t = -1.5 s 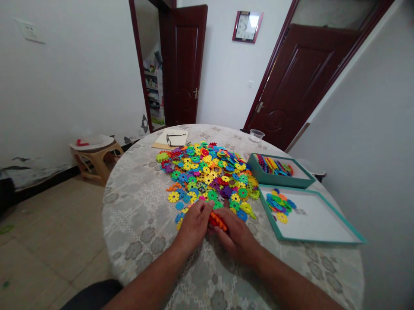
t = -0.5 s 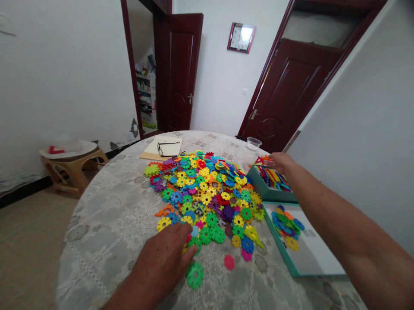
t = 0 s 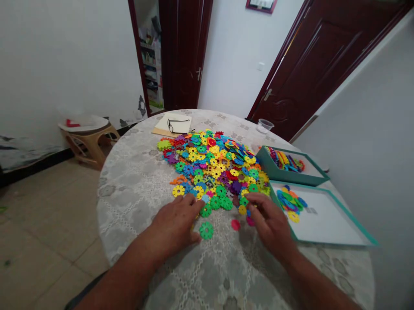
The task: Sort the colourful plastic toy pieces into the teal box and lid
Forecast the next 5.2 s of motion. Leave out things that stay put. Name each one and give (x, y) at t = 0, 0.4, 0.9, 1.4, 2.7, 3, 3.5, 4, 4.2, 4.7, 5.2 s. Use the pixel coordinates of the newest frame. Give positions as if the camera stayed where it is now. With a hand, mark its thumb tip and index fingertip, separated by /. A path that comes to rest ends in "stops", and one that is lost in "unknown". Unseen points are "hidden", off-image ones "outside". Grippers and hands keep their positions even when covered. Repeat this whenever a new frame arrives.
bunch of green and yellow snowflake discs: (217, 203) (217, 203) (217, 206) (216, 209) (220, 202) (220, 205) (226, 210) (287, 191) (292, 192) hidden hidden
left hand: (196, 235)/(204, 209) (203, 226)/(207, 204) (209, 220)/(216, 200) (194, 230)/(207, 214) (215, 202)/(215, 202) (213, 203)/(215, 200) (228, 211)/(225, 207) (184, 192)/(185, 182) (182, 195)/(184, 183) (183, 194)/(184, 181) (198, 206)/(201, 197)
right hand: (252, 206)/(247, 198) (241, 213)/(235, 211) (240, 214)/(234, 213) (240, 214)/(234, 215) (229, 204)/(226, 196) (229, 213)/(226, 200) (228, 216)/(226, 212) (292, 193)/(292, 192) (301, 195)/(297, 189) (248, 210)/(256, 203) (240, 210)/(239, 204)

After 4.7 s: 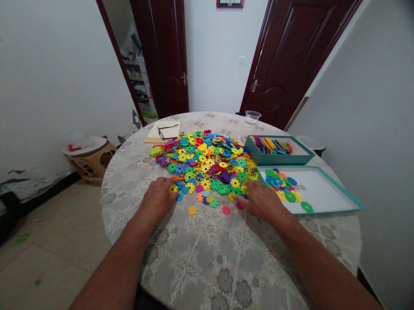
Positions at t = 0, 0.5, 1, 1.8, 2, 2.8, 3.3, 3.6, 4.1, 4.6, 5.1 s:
lime green gear: hidden hidden (237, 185) (219, 200) (216, 203) hidden hidden hidden hidden hidden hidden
bunch of yellow, blue and green snowflake discs: hidden hidden hidden hidden hidden (203, 198) (209, 197) (211, 199) (211, 197) (211, 200) (212, 201)
left hand: (176, 192)/(176, 181) (190, 200)/(193, 192) (199, 218)/(204, 195) (210, 204)/(211, 195) (212, 205)/(214, 203) (188, 196)/(190, 186) (201, 206)/(202, 190) (207, 207)/(207, 196) (205, 207)/(210, 192) (204, 203)/(212, 191) (210, 205)/(214, 188)
right hand: (236, 196)/(245, 189) (230, 197)/(229, 192) (233, 188)/(234, 189) (219, 205)/(217, 202) (215, 210)/(209, 206) (224, 208)/(216, 208) (226, 203)/(220, 201) (222, 201)/(215, 194) (220, 199)/(216, 187) (209, 209)/(206, 191) (215, 206)/(208, 201)

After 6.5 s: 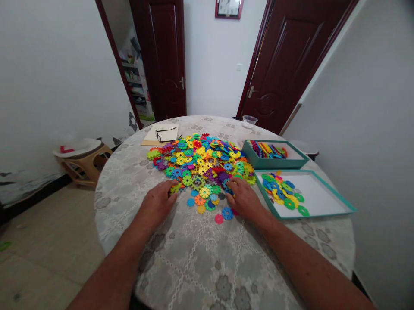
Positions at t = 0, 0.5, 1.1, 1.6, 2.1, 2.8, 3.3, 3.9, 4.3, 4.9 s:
grey-blue gear: hidden hidden (211, 204) (215, 201) (258, 160) hidden hidden hidden hidden hidden
lime green gear: hidden hidden hidden (201, 202) (200, 203) (200, 203) (208, 207) (210, 198) (231, 168) (255, 132)
left hand: (176, 194)/(177, 185) (197, 207)/(201, 203) (201, 203)/(205, 198) (198, 202)/(202, 196) (198, 202)/(200, 195) (195, 201)/(199, 192) (205, 210)/(206, 208) (200, 200)/(204, 190) (188, 193)/(195, 184) (193, 194)/(198, 187)
right hand: (228, 194)/(226, 186) (240, 184)/(236, 187) (219, 201)/(215, 201) (224, 198)/(220, 197) (266, 164)/(263, 161) (264, 167)/(263, 157) (215, 213)/(207, 207) (225, 201)/(223, 200) (228, 192)/(227, 190) (252, 137)/(255, 131)

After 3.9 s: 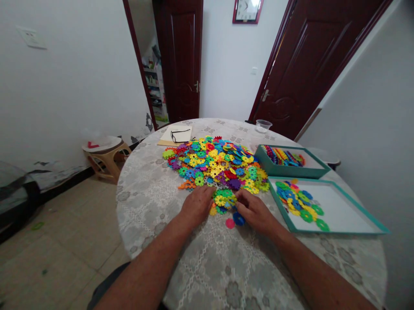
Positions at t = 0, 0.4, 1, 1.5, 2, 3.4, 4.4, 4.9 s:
lime green gear: (222, 201) (244, 172) (271, 136) hidden hidden hidden hidden hidden
lime green gear: hidden hidden hidden (206, 193) (176, 190) (205, 208) (215, 198) (212, 200)
purple gear: hidden hidden hidden hidden hidden hidden (228, 194) (249, 177)
left hand: (211, 201)/(215, 192) (201, 193)/(208, 185) (206, 195)/(211, 189) (201, 196)/(205, 190) (170, 190)/(176, 188) (202, 204)/(206, 197) (208, 206)/(217, 188) (206, 203)/(212, 198)
right hand: (237, 205)/(235, 204) (241, 196)/(240, 194) (268, 142)/(270, 136) (223, 183)/(221, 174) (238, 180)/(237, 182) (230, 197)/(231, 200) (231, 198)/(234, 201) (249, 180)/(253, 183)

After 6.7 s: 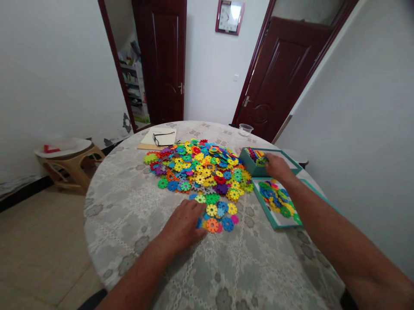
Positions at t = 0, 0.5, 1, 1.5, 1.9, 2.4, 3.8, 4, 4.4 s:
bunch of blue, orange and yellow snowflake discs: (219, 219) (219, 219) (221, 218) (229, 212) (225, 212) (215, 217) (224, 208) (259, 191) (270, 193)
left hand: (202, 228)/(208, 211) (206, 222)/(208, 214) (214, 230)/(210, 217) (215, 227)/(214, 211) (215, 228)/(214, 216) (215, 229)/(212, 215) (213, 226)/(217, 209) (210, 227)/(212, 217) (209, 226)/(210, 220)
right hand: (267, 162)/(263, 156) (228, 224)/(226, 216) (229, 224)/(226, 220) (249, 201)/(245, 201) (238, 206)/(235, 207) (220, 213)/(217, 210) (224, 209)/(225, 209) (254, 193)/(255, 192) (264, 192)/(265, 188)

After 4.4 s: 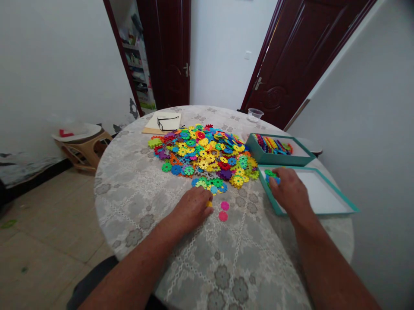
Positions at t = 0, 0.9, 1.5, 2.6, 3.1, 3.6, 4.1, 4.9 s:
bunch of small pink, yellow and blue discs: (224, 212) (224, 217) (220, 216) (226, 204) (244, 187) (285, 175) hidden hidden
left hand: (211, 209)/(211, 203) (193, 212)/(201, 203) (194, 212)/(198, 208) (223, 207)/(226, 208) (215, 199)/(218, 199) (202, 195)/(205, 184) (201, 198)/(206, 185) (208, 202)/(211, 191)
right hand: (270, 179)/(271, 175) (226, 221)/(224, 218) (223, 221)/(221, 219) (223, 190)/(216, 200) (243, 182)/(242, 187) (286, 174)/(282, 174) (241, 181)/(244, 172) (228, 193)/(225, 195)

